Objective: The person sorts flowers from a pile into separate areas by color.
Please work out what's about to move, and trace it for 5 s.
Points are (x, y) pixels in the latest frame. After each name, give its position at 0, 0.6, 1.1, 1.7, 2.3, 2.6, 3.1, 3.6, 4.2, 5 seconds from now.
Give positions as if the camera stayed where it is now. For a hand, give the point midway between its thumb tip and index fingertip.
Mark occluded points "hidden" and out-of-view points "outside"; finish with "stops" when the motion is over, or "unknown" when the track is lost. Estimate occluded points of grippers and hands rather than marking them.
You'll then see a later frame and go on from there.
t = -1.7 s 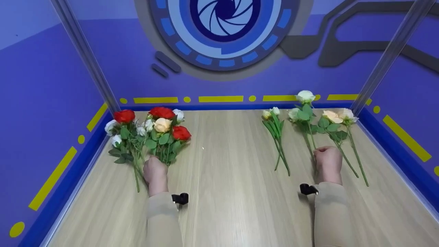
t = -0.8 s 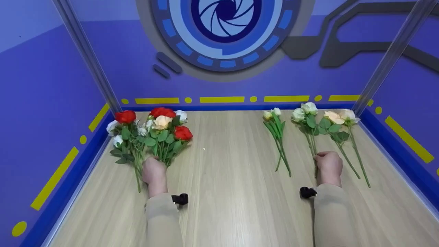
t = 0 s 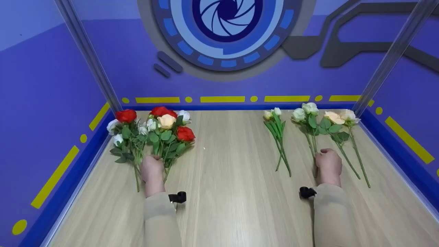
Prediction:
peach rose: (160, 143) (152, 137) (154, 128) (194, 128) (212, 128) (214, 128) (251, 115) (296, 114) (339, 129) (345, 137)
left hand: (162, 161) (153, 152) (166, 142) (204, 140) (220, 144) (222, 143) (187, 148) (168, 162) (170, 159) (174, 158)
right hand: (321, 155) (321, 152) (311, 145) (256, 152) (225, 170) (229, 168) (258, 150) (300, 144) (339, 157) (354, 167)

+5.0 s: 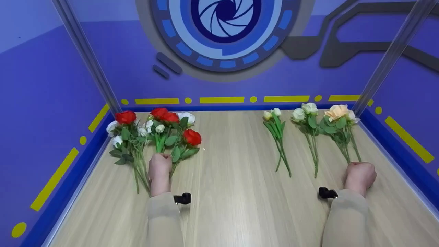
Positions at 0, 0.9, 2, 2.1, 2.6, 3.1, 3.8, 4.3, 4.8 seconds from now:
large white rose: (173, 140) (172, 138) (207, 129) (212, 129) (227, 135) (249, 139) stops
left hand: (173, 159) (173, 157) (216, 148) (221, 149) (220, 152) (179, 169) (173, 175) (176, 177) (183, 170)
right hand: (354, 166) (337, 147) (238, 162) (232, 166) (236, 170) (254, 166) stops

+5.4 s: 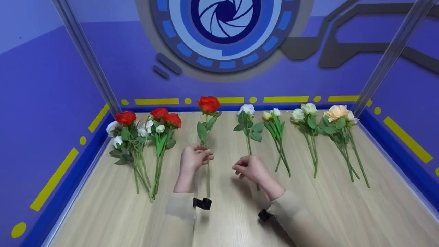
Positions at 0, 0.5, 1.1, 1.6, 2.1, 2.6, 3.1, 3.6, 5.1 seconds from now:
red rose: (207, 144) (218, 146) (227, 144) (224, 143) (222, 144) stops
red rose: (165, 148) (165, 148) (165, 148) (165, 148) (165, 147) (176, 150) (182, 138) (201, 132) (227, 139)
left hand: (212, 152) (224, 152) (174, 155) (159, 167) (166, 167) (179, 163) (188, 155) (207, 152) (157, 166)
right hand: (236, 170) (225, 176) (231, 171) (228, 166) (226, 167) (227, 169) (227, 167) (210, 170) (230, 165)

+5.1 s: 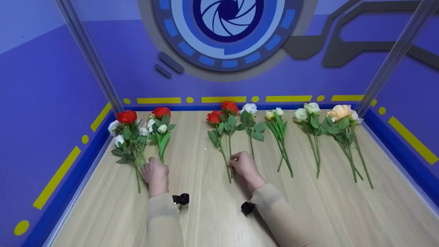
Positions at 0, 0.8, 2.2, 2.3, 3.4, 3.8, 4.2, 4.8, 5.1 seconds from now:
white tulip: (161, 155) (163, 158) (204, 133) (205, 132) (280, 121) (286, 136) (285, 140) stops
left hand: (159, 165) (163, 171) (212, 148) (213, 148) (164, 154) (158, 165) (163, 168) (172, 170) (174, 165)
right hand: (231, 165) (232, 162) (214, 164) (215, 164) (281, 144) (288, 152) stops

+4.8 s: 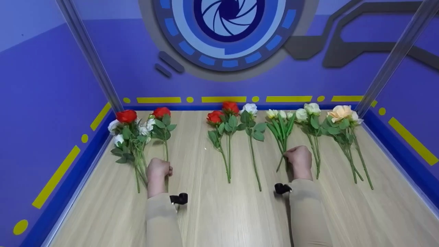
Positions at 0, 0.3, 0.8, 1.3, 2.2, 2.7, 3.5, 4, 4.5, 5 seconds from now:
red rose: (166, 143) (168, 144) (171, 140) (184, 126) (214, 121) (226, 131) (226, 134) stops
small white rose: (132, 158) (132, 158) (132, 158) (132, 158) (132, 158) (133, 157) (150, 154) (165, 152) (164, 151) (174, 134)
red rose: (136, 148) (136, 148) (136, 148) (136, 148) (136, 148) (136, 147) (152, 146) (166, 147) stops
bunch of white flowers: (141, 139) (141, 139) (141, 139) (141, 139) (141, 139) (141, 139) (160, 138) (175, 136) stops
left hand: (172, 169) (174, 164) (179, 157) (194, 150) (203, 147) (143, 160) (157, 165) (172, 167) (167, 159) (185, 145)
right hand: (288, 156) (289, 154) (275, 143) (234, 155) (220, 169) (230, 170) (231, 170) (233, 170) (233, 168) (224, 162)

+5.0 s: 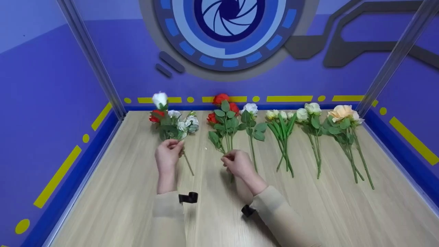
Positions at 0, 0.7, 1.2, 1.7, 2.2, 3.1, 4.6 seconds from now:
small white rose: (174, 134) (215, 133) (253, 127) (259, 139) (261, 145) stops
red rose: (165, 142) (165, 142) (165, 142) (165, 142) (166, 149) (161, 140) (223, 133)
left hand: (185, 145) (219, 147) (175, 154) (170, 162) (169, 162) (170, 152) (200, 147)
right hand: (224, 161) (222, 161) (254, 152) (262, 159) (262, 163) (263, 155) (226, 162)

